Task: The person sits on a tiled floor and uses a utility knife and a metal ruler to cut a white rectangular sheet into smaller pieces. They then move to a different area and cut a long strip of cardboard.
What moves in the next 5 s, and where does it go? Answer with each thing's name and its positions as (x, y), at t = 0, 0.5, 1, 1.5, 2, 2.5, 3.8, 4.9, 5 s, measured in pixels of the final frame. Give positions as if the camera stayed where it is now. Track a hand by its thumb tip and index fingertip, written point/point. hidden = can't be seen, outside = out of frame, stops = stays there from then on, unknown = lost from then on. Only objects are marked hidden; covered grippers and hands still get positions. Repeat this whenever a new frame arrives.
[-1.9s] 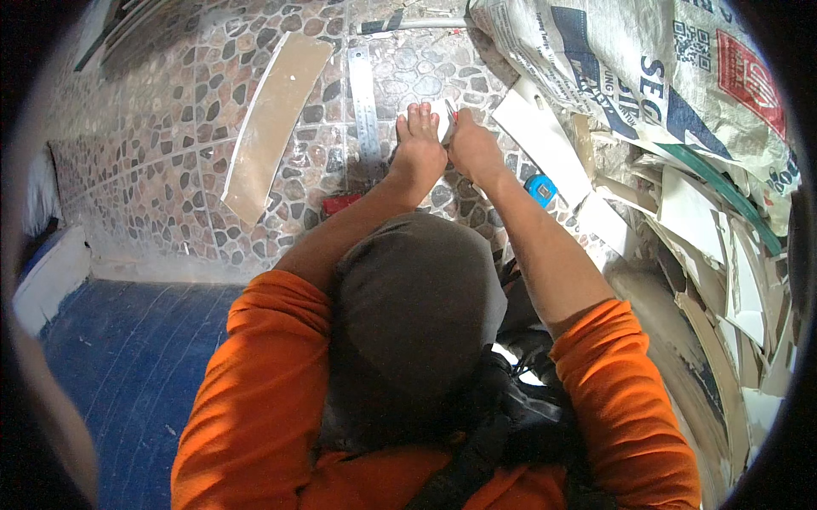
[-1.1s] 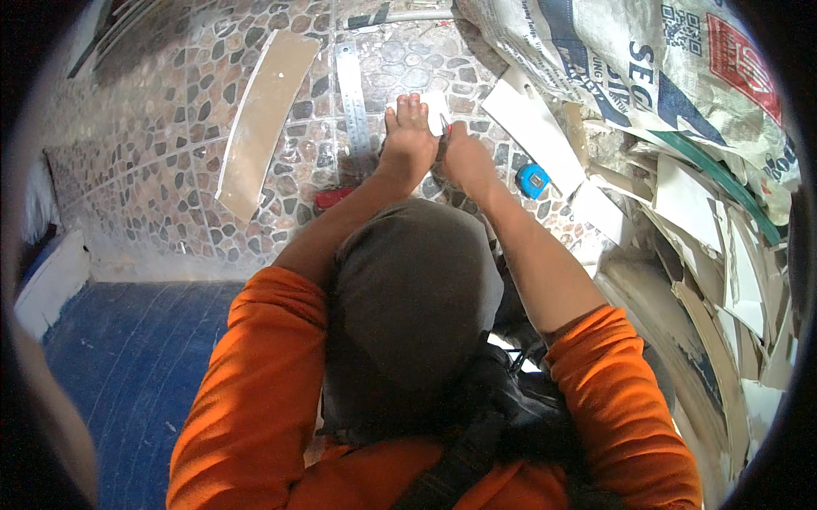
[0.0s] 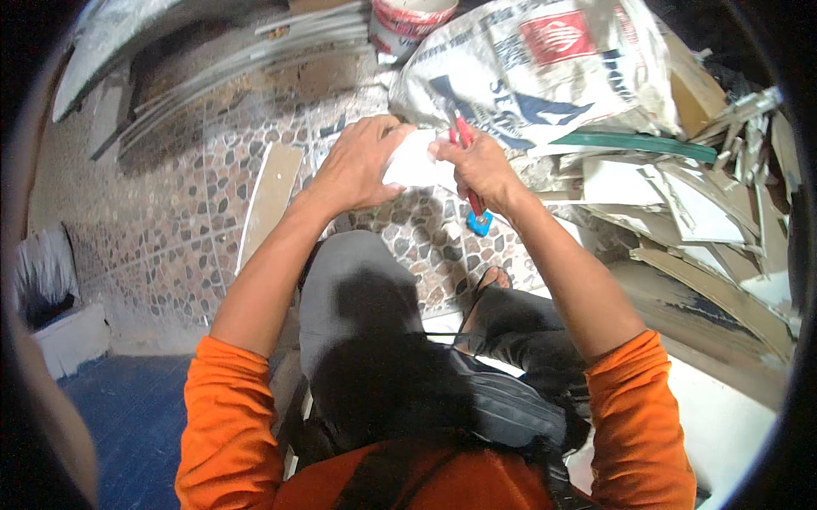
red utility knife: (467, 156) (534, 130) (534, 148) (521, 150) (462, 130) (460, 133) (503, 107) (534, 127) (534, 108)
small white square board piece: (414, 159) (478, 150) (474, 152) (460, 141) (428, 136) (431, 139) (372, 92) (425, 119) (426, 119)
left hand: (399, 183)/(411, 128) (469, 196)/(490, 106) (461, 197)/(484, 108) (459, 184)/(464, 90) (420, 130)/(418, 130) (428, 130)/(414, 136) (361, 94)/(361, 80) (384, 154)/(446, 116) (399, 156)/(442, 88)
right hand: (434, 147)/(442, 153) (494, 138)/(507, 148) (500, 140)/(503, 137) (498, 118)/(495, 130) (460, 143)/(472, 133) (457, 143)/(474, 136) (491, 130)/(501, 125) (503, 97)/(493, 108) (502, 92)/(502, 104)

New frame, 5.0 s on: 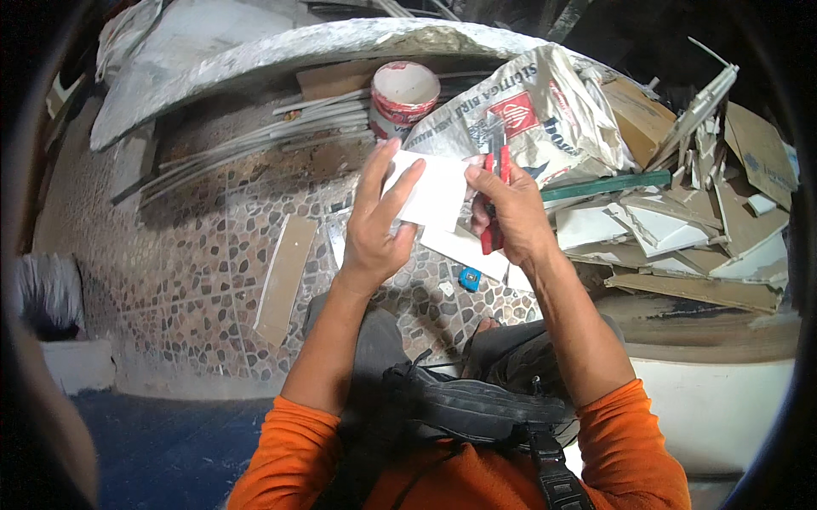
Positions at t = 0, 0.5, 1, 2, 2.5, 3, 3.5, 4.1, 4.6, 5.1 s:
red utility knife: (497, 176) (539, 175) (568, 210) (576, 195) (605, 206) (608, 215) (484, 243) (429, 281) (433, 288) (414, 278)
small white square board piece: (426, 190) (395, 193) (324, 314) (271, 318) (272, 322) stops
long board strip, white with brown back: (285, 278) (285, 278) (285, 278) (285, 278) (285, 278) (281, 233) (394, 267) (401, 264) (413, 262) (389, 256)
left hand: (408, 216)/(436, 169) (387, 199)/(379, 184) (298, 298)/(268, 283) (279, 323)/(260, 298) (293, 303)/(262, 276) (281, 260)/(278, 263) (396, 313)/(395, 316) (393, 295)/(396, 292) (411, 307)/(410, 296) (352, 270)/(331, 267)
right hand: (475, 168)/(476, 176) (526, 192)/(522, 185) (556, 230)/(556, 223) (559, 207)/(558, 204) (585, 219)/(591, 212) (585, 230)/(587, 223) (483, 250)/(483, 247) (418, 281)/(420, 288) (417, 274)/(417, 284) (413, 293)/(416, 274)

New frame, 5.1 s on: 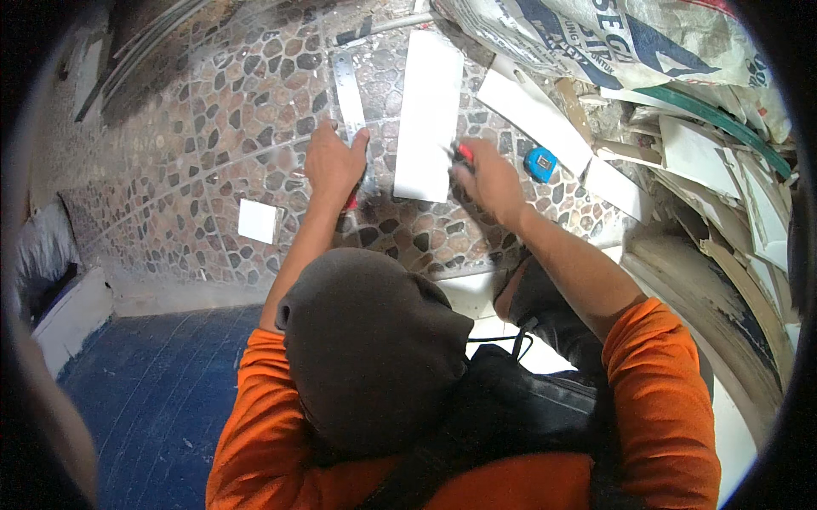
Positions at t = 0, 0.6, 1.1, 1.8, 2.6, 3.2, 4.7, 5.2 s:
red utility knife: (463, 152) (491, 162) (497, 172) (468, 169) (475, 175) (460, 189) stops
long board strip, white with brown back: (429, 115) (447, 103) (446, 110) stops
metal square ruler with red handle: (351, 117) (395, 148) (394, 191) (389, 189) (379, 197) stops
left hand: (371, 133)/(340, 129) (402, 161)/(389, 136) (407, 201)/(386, 194) (395, 199)/(382, 175) (428, 203)/(445, 176) (438, 207)/(445, 184) stops
right hand: (460, 173)/(467, 145) (492, 182)/(496, 145) (477, 179)/(494, 166) (450, 185)/(469, 185) (467, 181)/(474, 180) (457, 201)/(466, 196) (460, 197)/(468, 193) (459, 205)/(467, 198)

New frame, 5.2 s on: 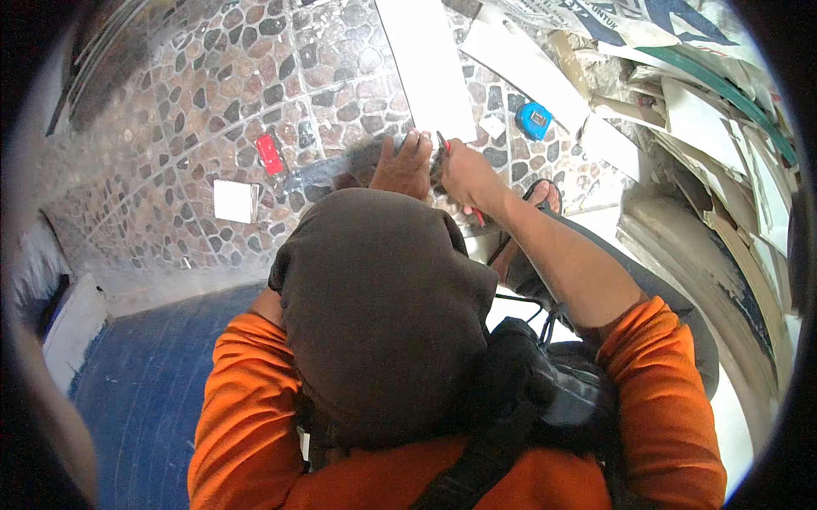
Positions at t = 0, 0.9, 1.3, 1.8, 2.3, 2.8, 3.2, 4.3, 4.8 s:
red utility knife: (447, 149) (446, 149) (444, 150) (494, 143) (430, 152) (437, 161) (419, 169) (430, 124) (374, 123)
metal square ruler with red handle: (355, 162) (358, 161) (356, 161) (354, 161) (254, 117) (336, 138) (331, 128) (326, 181) (329, 179)
left hand: (419, 170)/(426, 145) (424, 173)/(425, 142) (426, 175)/(423, 145) (413, 161)/(418, 128) (242, 77)/(232, 77) (299, 105)/(295, 112) (301, 96)/(315, 97) (333, 171)/(331, 189) (337, 174)/(331, 186)
right hand: (445, 164)/(454, 156) (447, 159)/(454, 154) (446, 164)/(452, 157) (475, 151)/(487, 150) (410, 157)/(414, 164) (415, 177)/(426, 177) (399, 185)/(402, 187) (425, 131)/(431, 125) (377, 134)/(384, 123)

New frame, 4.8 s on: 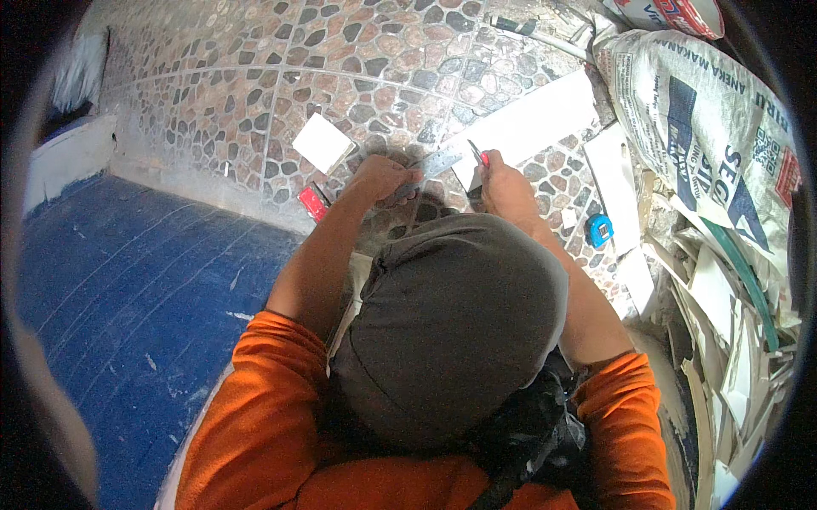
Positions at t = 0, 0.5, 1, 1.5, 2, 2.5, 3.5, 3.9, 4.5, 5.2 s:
red utility knife: (483, 158) (471, 155) (474, 155) (468, 147) (517, 187) (492, 198) (490, 212) (493, 213) stops
metal square ruler with red handle: (408, 178) (404, 177) (407, 176) (409, 175) (403, 160) (428, 130) (436, 142) stops
left hand: (419, 178)/(404, 185) (416, 174)/(405, 185) (417, 175)/(405, 178) (418, 173)/(409, 180) (409, 146)/(408, 148) (418, 108)/(414, 114) (447, 160)/(429, 118) (454, 162)/(434, 121) (463, 164)/(441, 122) (466, 164)/(443, 122)
right hand: (481, 169)/(489, 163) (481, 172)/(484, 163) (480, 170)/(482, 161) (478, 159)/(482, 156) (500, 191)/(505, 197) (472, 201)/(481, 208) (476, 214)/(476, 218) stops

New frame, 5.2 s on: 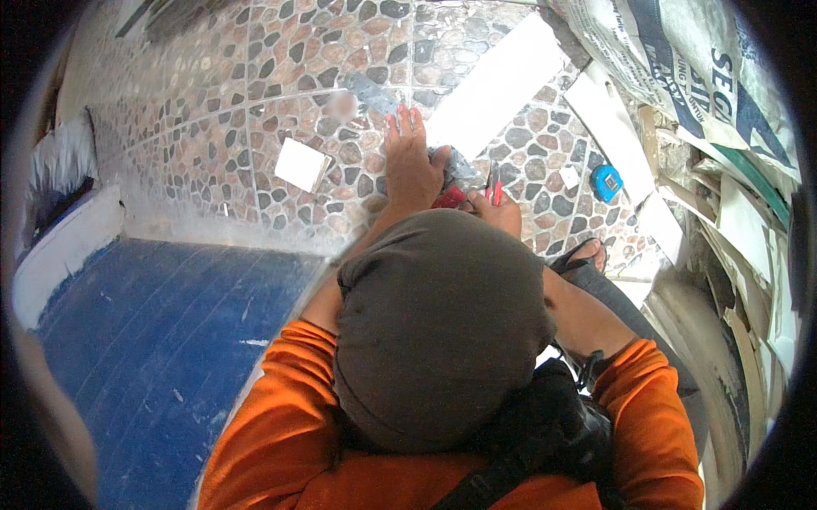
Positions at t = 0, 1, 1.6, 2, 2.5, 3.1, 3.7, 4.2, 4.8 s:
red utility knife: (494, 191) (487, 194) (495, 189) (496, 182) (499, 179) (462, 145) (441, 136) (443, 135) (457, 146)
left hand: (448, 147)/(412, 112) (412, 151)/(419, 119) (431, 159)/(420, 125) (439, 162)/(428, 129) (440, 159)/(430, 128) (445, 160)/(430, 134) stops
right hand: (473, 195)/(476, 203) (468, 196)/(472, 197) (473, 191)/(479, 195) (470, 188)/(483, 193) (474, 187)/(479, 190) (468, 158)/(475, 155) (455, 147)/(458, 144) (453, 149)/(459, 145) (462, 167)/(470, 149)

